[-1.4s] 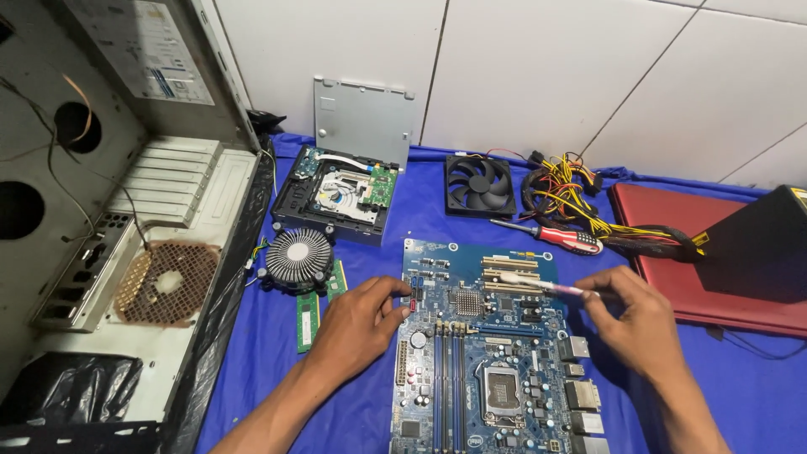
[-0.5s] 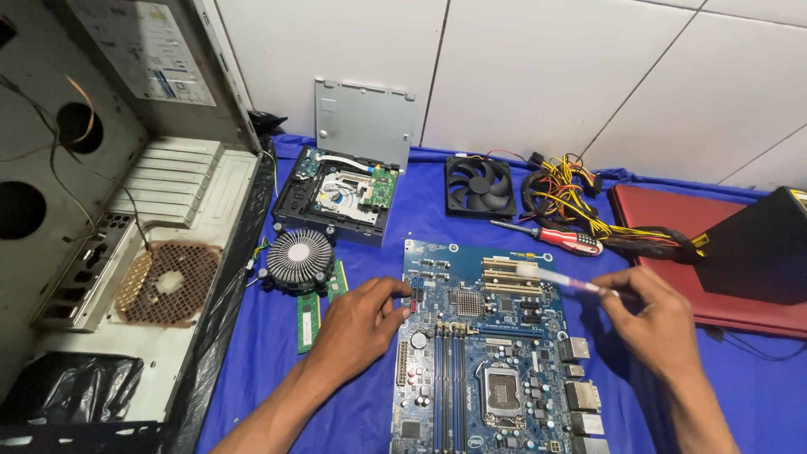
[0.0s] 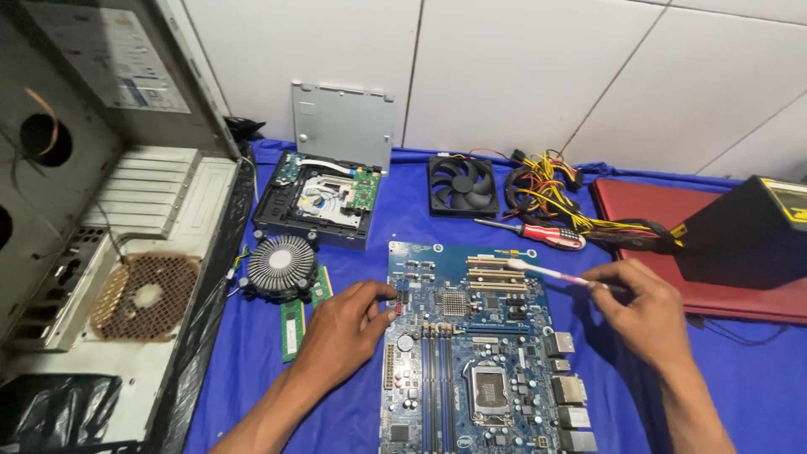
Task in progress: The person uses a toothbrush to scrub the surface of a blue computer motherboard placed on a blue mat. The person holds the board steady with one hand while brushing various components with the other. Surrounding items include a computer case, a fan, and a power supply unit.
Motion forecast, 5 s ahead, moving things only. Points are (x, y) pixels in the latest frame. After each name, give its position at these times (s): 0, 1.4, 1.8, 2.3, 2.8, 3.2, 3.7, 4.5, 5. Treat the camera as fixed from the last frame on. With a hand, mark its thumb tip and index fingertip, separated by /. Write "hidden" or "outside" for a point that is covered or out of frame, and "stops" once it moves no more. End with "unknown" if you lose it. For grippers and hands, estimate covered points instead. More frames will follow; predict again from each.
white and pink toothbrush: (559, 275) (552, 278) (545, 279) (505, 282) (457, 354) (455, 346) (453, 331) (460, 346) (455, 334)
right hand: (594, 289)/(584, 281) (566, 285)/(579, 290) (561, 288)/(565, 283) (537, 336)/(518, 292) (451, 393)/(460, 366) (445, 390)/(457, 365) (442, 377)/(459, 358) (455, 396)/(471, 376) (449, 386)/(462, 364)

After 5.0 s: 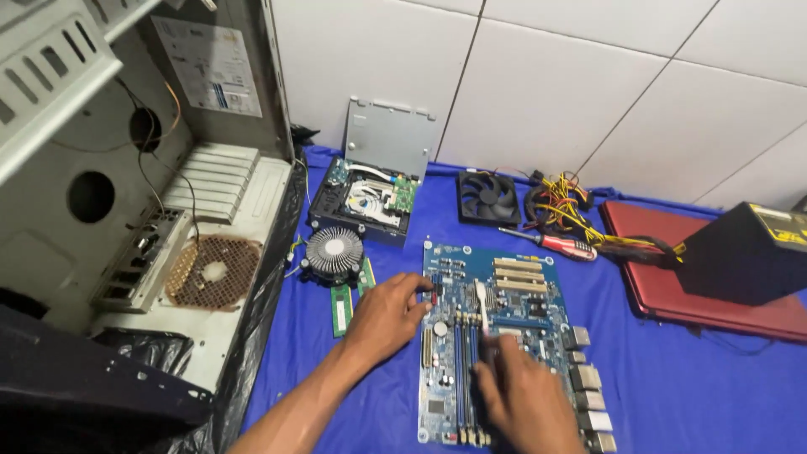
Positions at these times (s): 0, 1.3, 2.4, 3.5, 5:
white and pink toothbrush: (485, 324) (487, 340) (496, 321) (499, 319) (449, 324)
right hand: (479, 369)/(491, 351) (480, 374)/(494, 359) (487, 357)/(498, 342) (494, 354)/(501, 335) (448, 359)/(452, 339)

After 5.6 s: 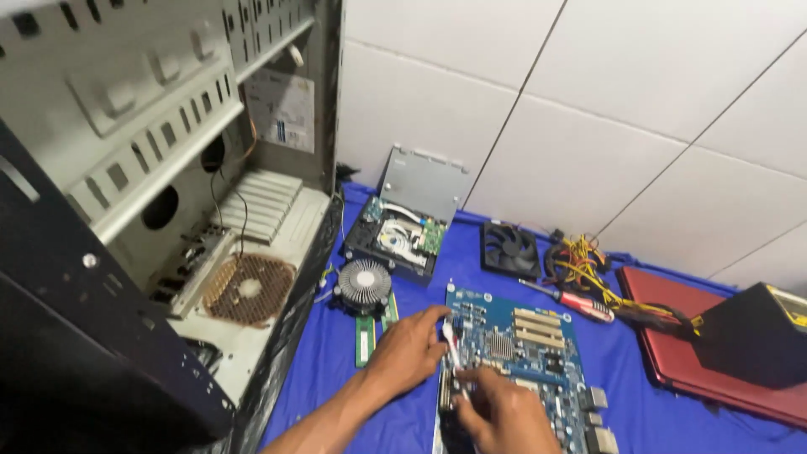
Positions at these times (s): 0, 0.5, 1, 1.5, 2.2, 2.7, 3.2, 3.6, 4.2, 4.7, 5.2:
white and pink toothbrush: (456, 362) (458, 357) (469, 339) (467, 337) (485, 335) (468, 355) (460, 352) (495, 334) (499, 328) (498, 329) (505, 333)
right hand: (459, 396)/(462, 373) (461, 391)/(459, 367) (465, 369)/(467, 348) (463, 365)/(465, 349) (477, 365)/(483, 343) (467, 385)/(469, 359) (457, 392)/(454, 371) (530, 364)/(522, 347) (524, 330)/(523, 328) (519, 334)/(521, 335) (529, 336)/(532, 335)

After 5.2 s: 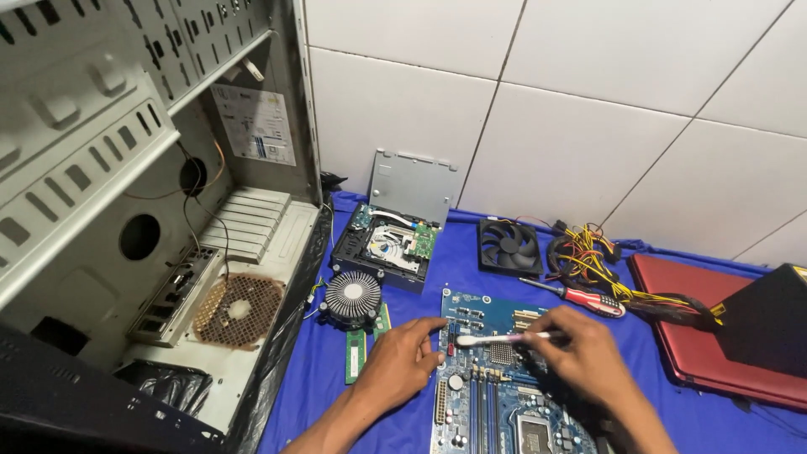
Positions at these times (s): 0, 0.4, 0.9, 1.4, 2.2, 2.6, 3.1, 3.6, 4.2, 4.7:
white and pink toothbrush: (503, 338) (536, 349) (551, 353) (556, 347) (546, 347) (564, 350) (537, 357) (555, 352) (540, 354) (551, 337)
right hand: (528, 340)/(532, 338) (560, 340)/(575, 348) (568, 351)/(581, 350) (572, 348)/(581, 339) (576, 345)/(585, 344) (597, 345)/(600, 356) (575, 348)/(582, 359) (588, 346)/(595, 355) (576, 348)/(583, 355) (581, 344)/(597, 362)

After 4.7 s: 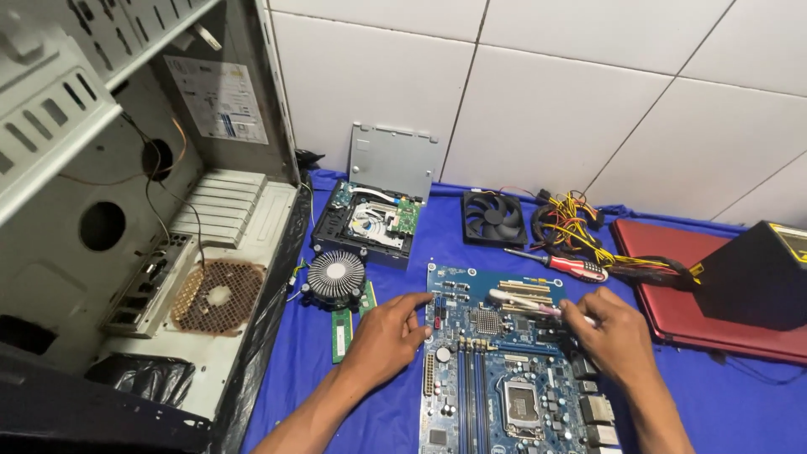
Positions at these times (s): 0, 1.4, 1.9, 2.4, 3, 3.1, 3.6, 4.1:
white and pink toothbrush: (536, 305) (536, 326) (540, 321) (536, 311) (526, 327) (530, 312) (545, 323) (534, 328)
right hand: (565, 310)/(581, 326) (554, 317)/(570, 329) (560, 314)/(577, 326) (556, 308)/(570, 324) (548, 312)/(561, 326) (549, 311)/(561, 324) (564, 311)/(579, 330) (554, 311)/(572, 329)

